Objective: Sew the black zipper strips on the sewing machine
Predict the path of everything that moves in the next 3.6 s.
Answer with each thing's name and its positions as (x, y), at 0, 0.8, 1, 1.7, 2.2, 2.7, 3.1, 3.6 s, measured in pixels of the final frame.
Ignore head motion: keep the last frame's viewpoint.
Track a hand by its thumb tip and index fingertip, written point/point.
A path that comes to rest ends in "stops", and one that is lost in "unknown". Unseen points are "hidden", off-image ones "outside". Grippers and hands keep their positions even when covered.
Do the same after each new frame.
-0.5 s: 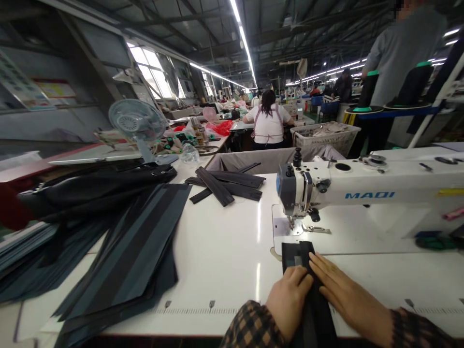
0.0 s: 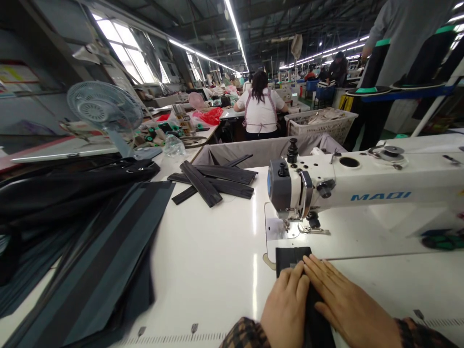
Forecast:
long dark fabric strip with a grey centre band: (313, 311) (309, 321) (309, 321) (310, 324) (307, 298) (304, 286) (303, 287) (308, 295)
left hand: (303, 295)/(311, 280) (296, 279)/(297, 261) (294, 277)/(288, 255) (296, 279)/(294, 254) (293, 264)/(293, 246) (292, 255)/(292, 239) (291, 249)/(291, 238) (291, 256)/(293, 243)
right hand: (320, 301)/(304, 271) (308, 293)/(296, 262) (308, 295)/(295, 263) (308, 294)/(295, 263) (306, 275)/(292, 247) (303, 263)/(289, 239) (302, 262)/(289, 240) (304, 268)/(293, 248)

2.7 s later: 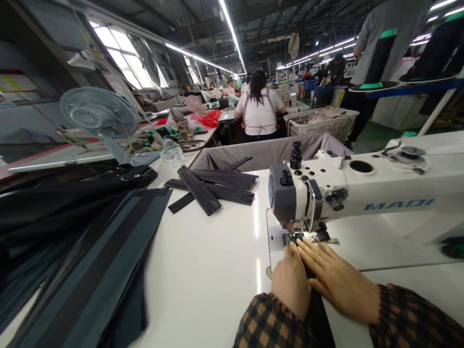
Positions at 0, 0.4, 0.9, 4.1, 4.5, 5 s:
long dark fabric strip with a grey centre band: (316, 309) (316, 311) (322, 321) outside (335, 347) (329, 332)
left hand: (300, 271)/(299, 251) (300, 265)/(299, 251) (300, 273)/(301, 256) (322, 323)/(311, 293) (310, 320)/(304, 282) (306, 311)/(304, 276)
right hand: (313, 280)/(296, 253) (312, 279)/(296, 254) (315, 288)/(302, 263) unknown

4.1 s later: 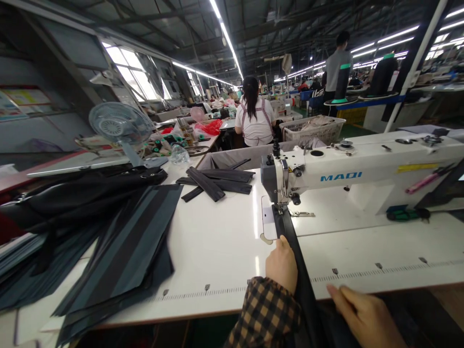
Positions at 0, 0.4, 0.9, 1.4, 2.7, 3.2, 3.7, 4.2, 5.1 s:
long dark fabric strip with a grey centre band: (302, 278) (295, 262) (293, 256) (293, 253) (292, 251) (288, 251) (295, 254) (295, 257) (294, 257)
left hand: (288, 250)/(284, 239) (282, 251)/(281, 234) (280, 248)/(282, 231) (282, 248)/(282, 232) (281, 229)/(283, 219) (281, 265)/(284, 246) (284, 237)/(281, 226) (284, 238)/(284, 225) (283, 236)/(283, 223)

